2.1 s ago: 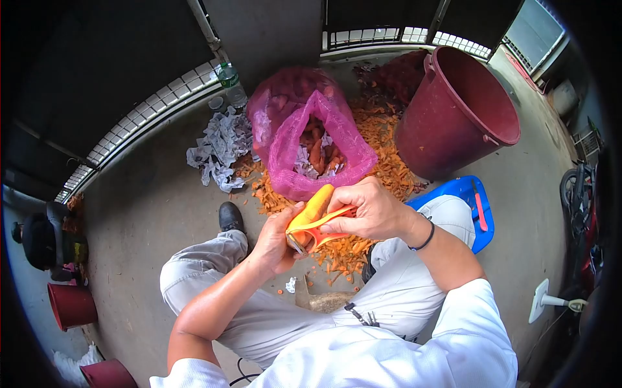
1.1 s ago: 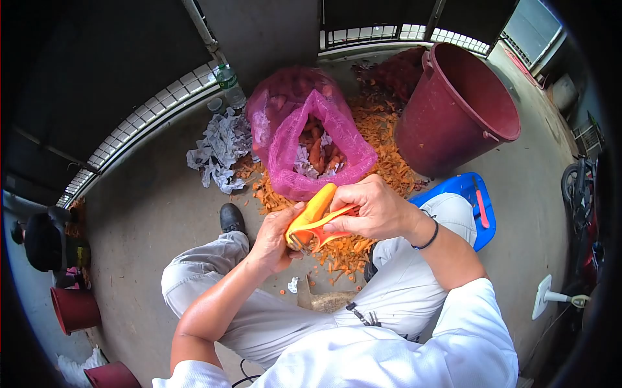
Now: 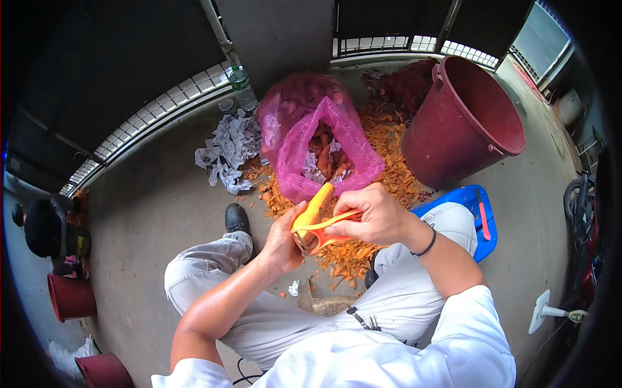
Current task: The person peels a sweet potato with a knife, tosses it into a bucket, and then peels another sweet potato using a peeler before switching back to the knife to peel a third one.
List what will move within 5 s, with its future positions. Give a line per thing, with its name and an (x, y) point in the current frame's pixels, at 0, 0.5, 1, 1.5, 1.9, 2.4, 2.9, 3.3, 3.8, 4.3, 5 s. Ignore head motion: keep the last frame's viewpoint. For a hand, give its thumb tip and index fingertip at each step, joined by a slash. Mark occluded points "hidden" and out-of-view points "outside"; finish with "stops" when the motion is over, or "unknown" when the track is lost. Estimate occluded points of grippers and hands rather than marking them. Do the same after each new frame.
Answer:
peeled orange sweet potato: (311, 213) (315, 227) (312, 212) (319, 232) (308, 214) (317, 233) (312, 216) (318, 232) (313, 217) (313, 227) (314, 232)
orange Y-shaped peeler: (328, 228) (357, 193) (329, 227) (389, 158) (326, 229) (384, 160) (327, 232) (373, 175) (328, 233) (388, 154) (384, 163)
left hand: (300, 196)/(314, 204) (305, 209)/(320, 222) (303, 201)/(321, 208) (308, 216)/(321, 225) (301, 198)/(317, 207) (307, 214)/(322, 227) (303, 204)/(320, 209) (310, 218)/(324, 229) (305, 203)/(325, 204) (308, 211)/(324, 224) (304, 212)/(322, 225)
right hand: (331, 231)/(339, 223) (363, 192)/(366, 188) (332, 232)/(340, 223) (392, 156)/(398, 154) (329, 231)/(337, 223) (388, 156)/(393, 155) (329, 234)/(341, 225) (375, 171)/(381, 168) (331, 234)/(341, 224) (390, 151)/(395, 152) (384, 159)/(391, 158)

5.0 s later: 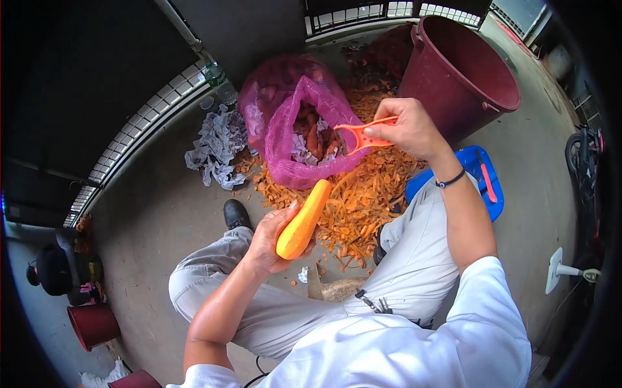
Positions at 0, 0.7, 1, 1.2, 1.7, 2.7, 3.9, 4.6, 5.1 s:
peeled orange sweet potato: (302, 221) (306, 221) (302, 222) (300, 211) (298, 210) (301, 222) (320, 245) (325, 274) (338, 291)
orange Y-shaped peeler: (367, 135) (337, 194) (388, 110) (350, 154) (323, 221) (478, 190) hidden (485, 220) (485, 220)
small red-handled knife: (487, 179) (487, 179) (487, 179) (487, 179) (487, 179) (487, 179) (475, 169) (358, 273) (422, 241)
left hand: (289, 202)/(310, 212) (296, 204)/(316, 208) (289, 206)/(315, 206) (288, 197)/(313, 197) (288, 199)/(311, 194) (291, 206)/(311, 203) (322, 244)/(332, 218) (326, 282)/(337, 258) (334, 308)/(349, 279)
right hand: (367, 131)/(376, 129) (341, 197)/(346, 188) (388, 109)/(396, 110) (354, 151)/(362, 146) (326, 223)/(336, 210) (484, 189)/(482, 188) (477, 182)/(470, 177) (372, 297)/(379, 271) (431, 260)/(425, 251)

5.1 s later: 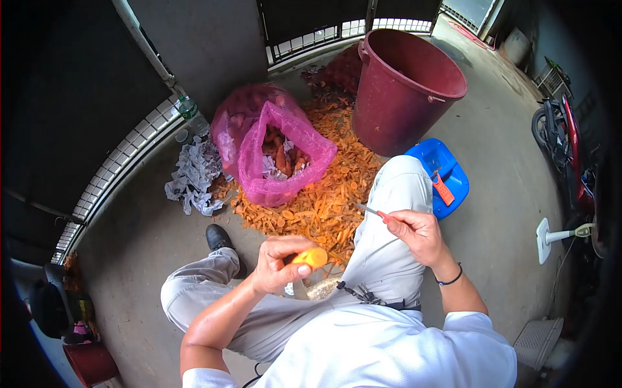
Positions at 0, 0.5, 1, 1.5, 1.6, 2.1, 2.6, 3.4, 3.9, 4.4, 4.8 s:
peeled orange sweet potato: (309, 260) (312, 249) (323, 217) (301, 235) (299, 238) (296, 249) (298, 238) (301, 235) stops
small red-handled knife: (381, 215) (340, 238) (363, 223) (321, 237) (315, 246) (317, 257) (372, 200) (335, 217) (320, 234) (325, 234) (317, 241)
left hand: (308, 274)/(318, 250) (325, 259)/(313, 211) (300, 220)/(317, 220) (317, 245)/(311, 225) (314, 251)/(307, 234) (314, 265)/(302, 243) (315, 251)/(304, 239) (315, 245)/(302, 206) (315, 250)/(303, 211) (313, 249)/(302, 208) (316, 255)/(305, 215)
right hand: (388, 224)/(383, 220) (327, 254)/(326, 236) (345, 234)/(350, 220) (331, 246)/(332, 230) (326, 256)/(338, 241) (331, 271)/(338, 251) (379, 211)/(381, 213) (343, 227)/(346, 211) (333, 244)/(345, 234) (336, 246)/(345, 235) (330, 251)/(334, 241)

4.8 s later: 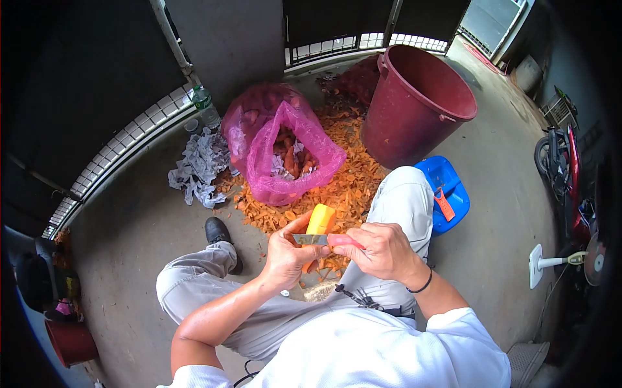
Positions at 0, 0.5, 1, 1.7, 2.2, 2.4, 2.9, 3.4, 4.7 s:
small red-handled knife: (328, 240) (340, 221) (332, 235) (333, 235) (338, 226) (361, 204) (349, 228) (355, 222) (339, 232)
right hand: (342, 250)/(346, 241) (351, 233)/(358, 227) (342, 247)/(351, 240) (344, 246)/(356, 241) (350, 237)/(360, 232) (366, 218)/(370, 211) (361, 239)/(360, 228) (362, 237)/(367, 226) (348, 245)/(361, 241)

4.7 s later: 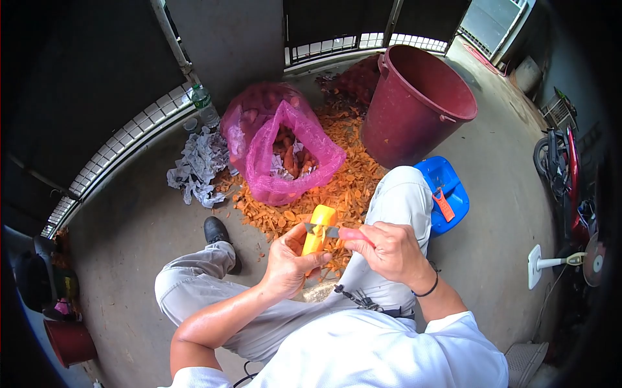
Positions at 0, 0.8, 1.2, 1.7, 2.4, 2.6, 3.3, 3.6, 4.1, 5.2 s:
peeled orange sweet potato: (318, 234) (319, 233) (318, 233) (320, 234) (321, 233) (320, 233) (316, 231) (318, 233) (319, 234) (318, 211)
small red-handled knife: (340, 233) (344, 224) (331, 244) (338, 229) (367, 201) (350, 229) (348, 219) (350, 230) (374, 200) (348, 161)
left hand: (330, 257)/(320, 218) (332, 259)/(320, 217) (330, 259)/(318, 219) (333, 260)/(320, 218) (327, 257)/(322, 219) (325, 259)/(321, 218) (318, 251)/(313, 217) (316, 251)/(313, 220) (307, 248)/(314, 220) (301, 220)/(320, 204)
right hand: (349, 246)/(362, 242) (351, 239)/(361, 232) (343, 258)/(352, 249) (350, 242)/(362, 238) (374, 215)/(383, 214) (364, 237)/(369, 229) (359, 234)/(364, 223) (365, 238)/(365, 226) (382, 214)/(380, 207) (339, 171)/(344, 173)

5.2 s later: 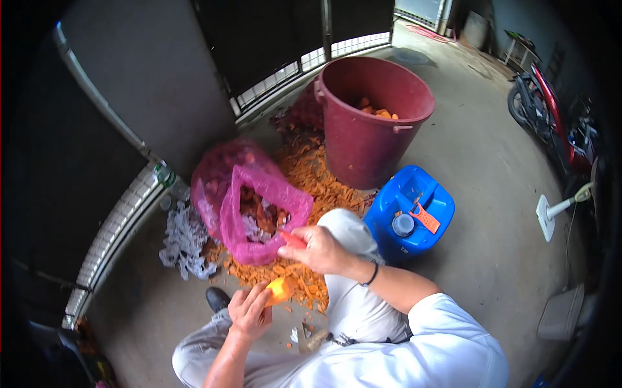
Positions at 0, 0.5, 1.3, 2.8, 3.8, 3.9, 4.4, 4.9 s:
peeled orange sweet potato: (275, 293) (260, 232) hidden hidden hidden hidden hidden hidden
orange Y-shaped peeler: (425, 218) (425, 218) (425, 218) (425, 218) (425, 218) (425, 218) (418, 213) (413, 210)
small red-handled knife: (290, 238) (258, 212) (424, 132) (424, 194) (423, 195) (423, 194) (429, 199) (429, 199)
left hand: (264, 302)/(271, 290) (254, 240)/(244, 227) (272, 242)/(265, 226) (296, 348)/(301, 355) (238, 239)/(235, 224) (232, 226)/(226, 220) (254, 224)/(250, 217) (244, 189)/(243, 183)
right hand: (281, 253)/(291, 248) (270, 229)/(264, 218) (424, 125)/(422, 126) (427, 206)/(429, 194) (418, 215)/(419, 206) (416, 211)/(422, 201) (413, 211)/(419, 203) (407, 206)/(414, 198)

